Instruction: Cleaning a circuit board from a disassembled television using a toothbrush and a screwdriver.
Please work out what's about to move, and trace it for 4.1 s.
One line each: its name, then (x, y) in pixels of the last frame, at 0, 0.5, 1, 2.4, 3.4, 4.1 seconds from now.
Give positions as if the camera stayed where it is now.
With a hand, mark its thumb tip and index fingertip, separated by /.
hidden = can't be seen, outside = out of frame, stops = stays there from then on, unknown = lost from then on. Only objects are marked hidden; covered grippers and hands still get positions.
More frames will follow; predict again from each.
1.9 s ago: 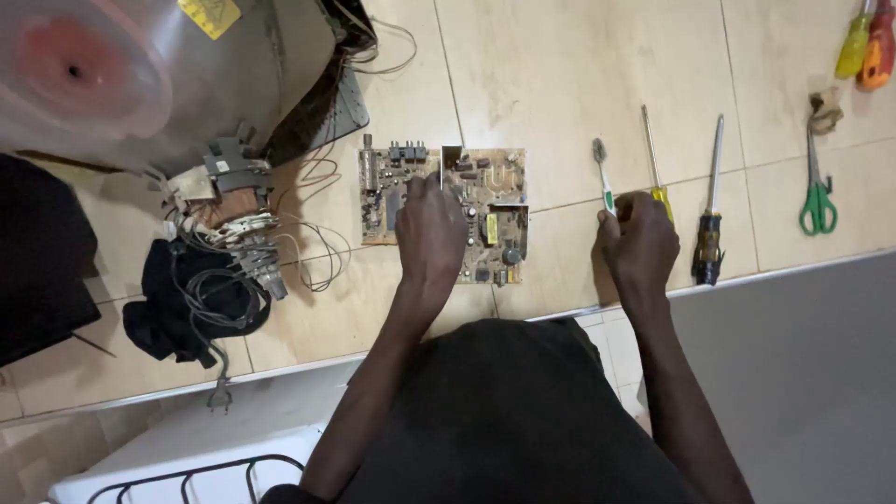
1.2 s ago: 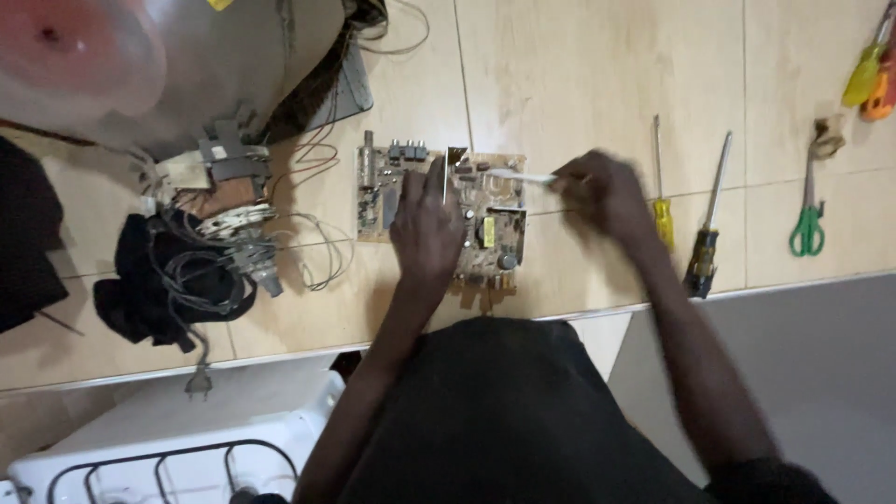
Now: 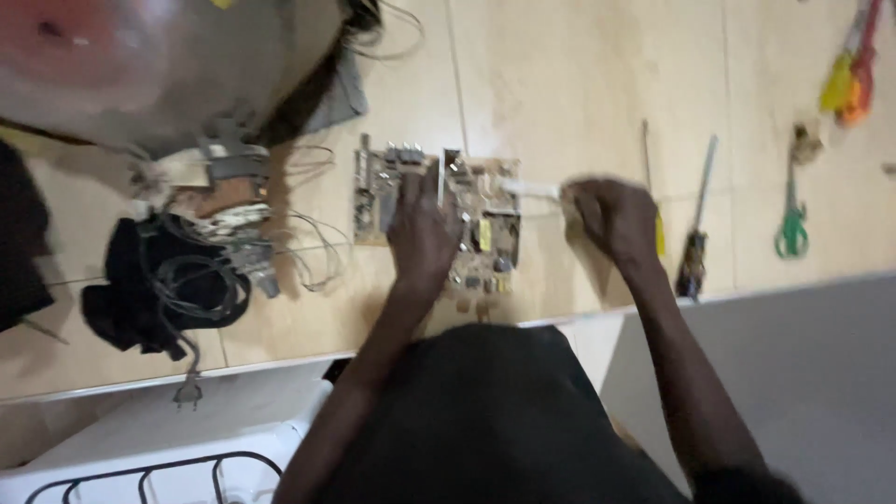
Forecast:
white and green toothbrush: (543, 190) (547, 198) (528, 183) (526, 168) (510, 185) (501, 194)
left hand: (447, 195)/(437, 162) (445, 192)/(437, 163) (445, 189)/(438, 162) (457, 194)/(455, 172) stops
right hand: (577, 194)/(572, 185) (572, 188)/(567, 193) (550, 184)/(548, 181) (562, 169)/(558, 159) (535, 188)/(533, 178) (527, 203)/(524, 191)

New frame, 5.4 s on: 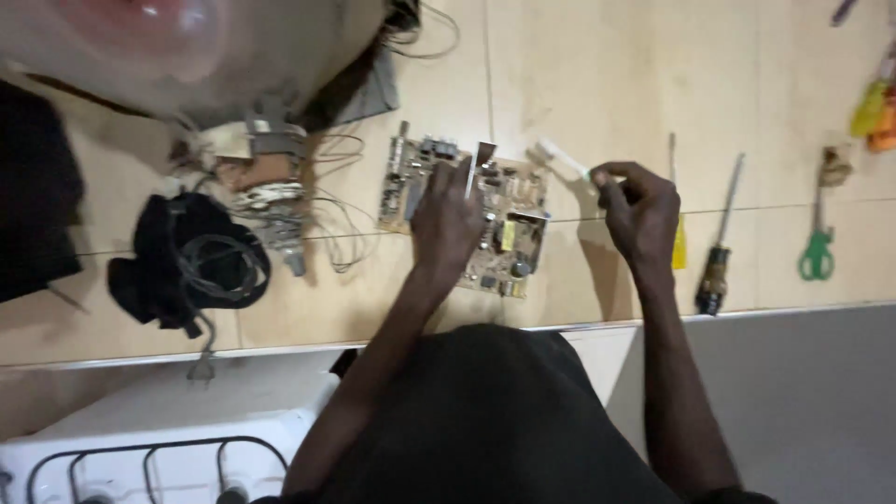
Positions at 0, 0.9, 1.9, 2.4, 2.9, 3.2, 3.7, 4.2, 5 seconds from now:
white and green toothbrush: (575, 167) (539, 177) (574, 199) (561, 215) (622, 173) (564, 189) (552, 180) (568, 178) (561, 143)
right hand: (598, 175)/(593, 172) (570, 183)/(564, 174) (621, 197)/(601, 190) (596, 219)/(585, 210) (655, 191)/(643, 180) (597, 201)/(586, 189) (572, 199)/(568, 195) (587, 190)/(585, 183) (585, 157)/(583, 151)

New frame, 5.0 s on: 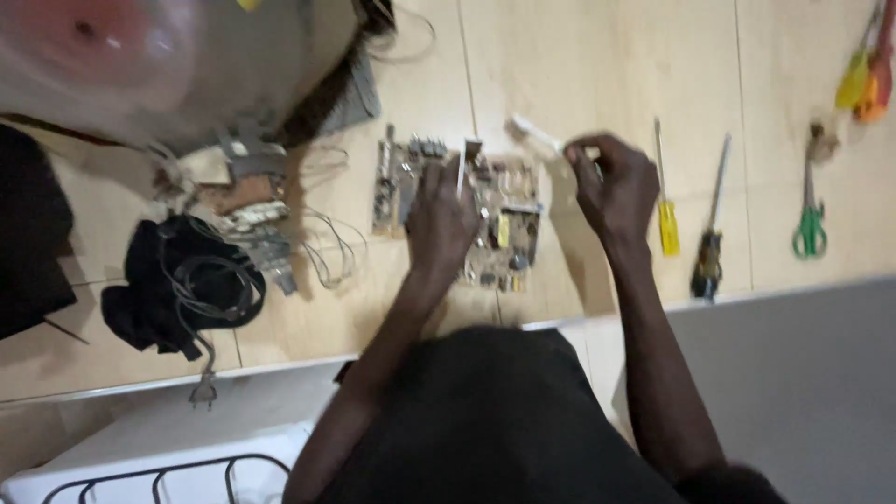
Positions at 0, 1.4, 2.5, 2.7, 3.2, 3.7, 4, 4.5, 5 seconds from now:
white and green toothbrush: (547, 140) (561, 252) (530, 260) (539, 259) (550, 299) (562, 314) (549, 278) (530, 270) (547, 221)
left hand: (466, 183)/(461, 159) (533, 264)/(529, 198) (517, 273)/(513, 201) (518, 270)/(517, 200) (516, 306)/(516, 250) (503, 294)/(508, 264) (473, 284)/(474, 259) (508, 250)/(509, 205) (517, 246)/(509, 194)
right hand: (572, 152)/(569, 146) (578, 288)/(568, 251) (571, 291)/(571, 292) (558, 286)/(551, 265) (570, 331)/(566, 307) (590, 343)/(574, 321) (574, 308)/(562, 284) (541, 295)/(534, 278) (563, 252)/(555, 232)

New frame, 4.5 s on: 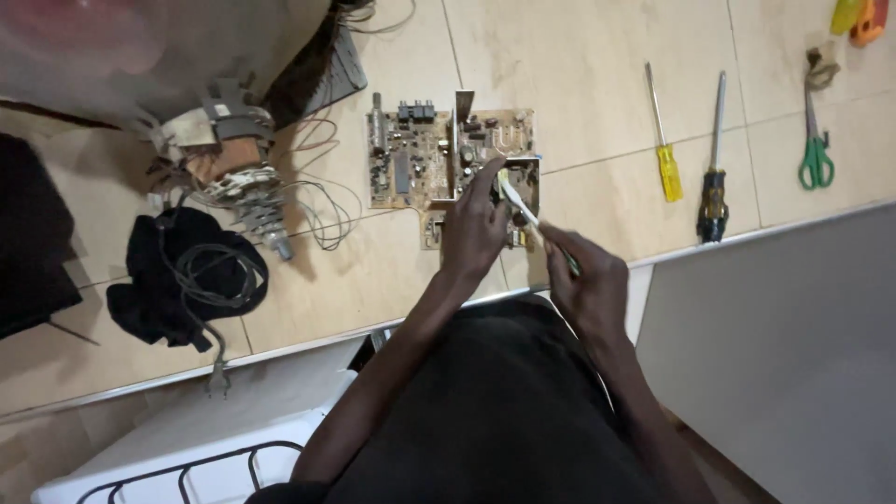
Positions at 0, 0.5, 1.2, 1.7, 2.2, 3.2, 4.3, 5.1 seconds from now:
white and green toothbrush: (532, 220) (544, 168) (523, 202) (529, 202) (522, 212) (520, 194) (502, 188) (509, 148)
brown television circuit board: (454, 176) (454, 175) (454, 170) (451, 171) (450, 175) (442, 175) (438, 164) (453, 136)
left hand: (507, 206)/(504, 158) (516, 201)/(503, 148) (504, 200)/(502, 152) (503, 198)/(499, 146) (502, 204)/(500, 151) (494, 203)/(491, 151) (489, 195)/(487, 141) (505, 167)/(496, 107)
right hand: (545, 244)/(537, 227) (564, 197)/(553, 178) (532, 216)/(527, 212) (538, 220)/(535, 215) (531, 239)/(530, 226) (532, 216)/(527, 208) (519, 223)/(513, 216) (517, 188)/(516, 178)

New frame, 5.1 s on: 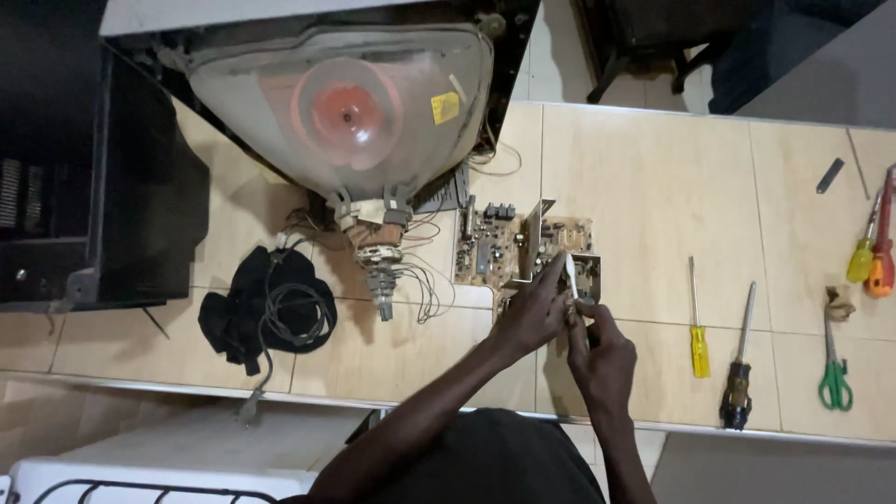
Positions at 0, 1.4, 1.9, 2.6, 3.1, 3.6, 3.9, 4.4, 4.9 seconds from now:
white and green toothbrush: (574, 286) (574, 277) (575, 262) (582, 245) (616, 260) (571, 255) (566, 247) (589, 245) (576, 240)
brown television circuit board: (528, 262) (555, 263) (560, 257) (557, 258) stops
left hand: (565, 299)/(568, 252) (558, 294)/(562, 218) (566, 288)/(565, 217) (564, 287)/(565, 217) (560, 287)/(554, 219) (563, 286)/(558, 217) (559, 287)/(556, 218) (561, 288)/(553, 223) (557, 283)/(558, 216)
right hand: (573, 319)/(574, 310) (588, 294)/(578, 278) (588, 275)/(582, 267) (595, 262)/(588, 257) (633, 276)/(623, 266) (585, 279)/(577, 274) (579, 269)/(572, 266) (605, 270)/(598, 259) (589, 268)/(582, 259)

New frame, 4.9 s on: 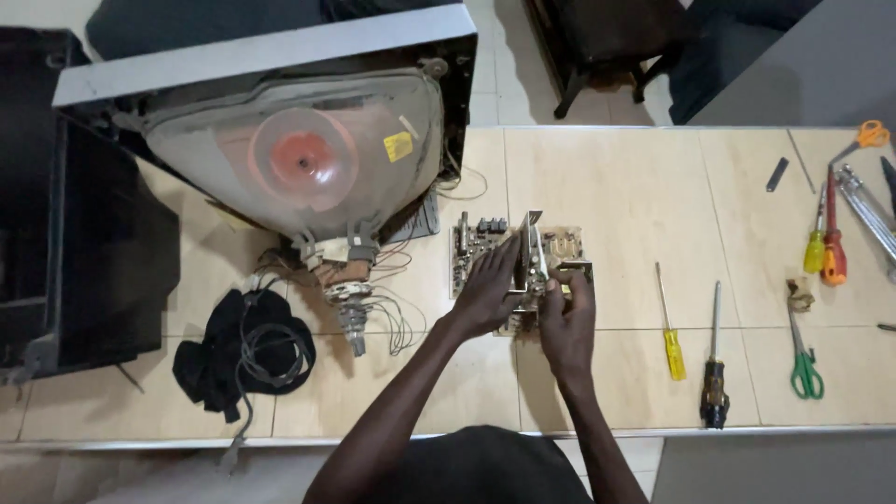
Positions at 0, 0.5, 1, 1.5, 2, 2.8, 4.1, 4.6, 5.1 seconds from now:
white and green toothbrush: (542, 258) (561, 277) (542, 276) (542, 273) (542, 265) (544, 255) (541, 255) (537, 255) (535, 280)
right hand: (557, 284)/(550, 275) (578, 302)/(567, 297) (552, 299)/(541, 291) (560, 294)/(551, 288) (562, 291)/(553, 290) (556, 274)/(549, 267) (549, 278)/(542, 270) (548, 273)/(544, 267) (548, 300)/(541, 295)

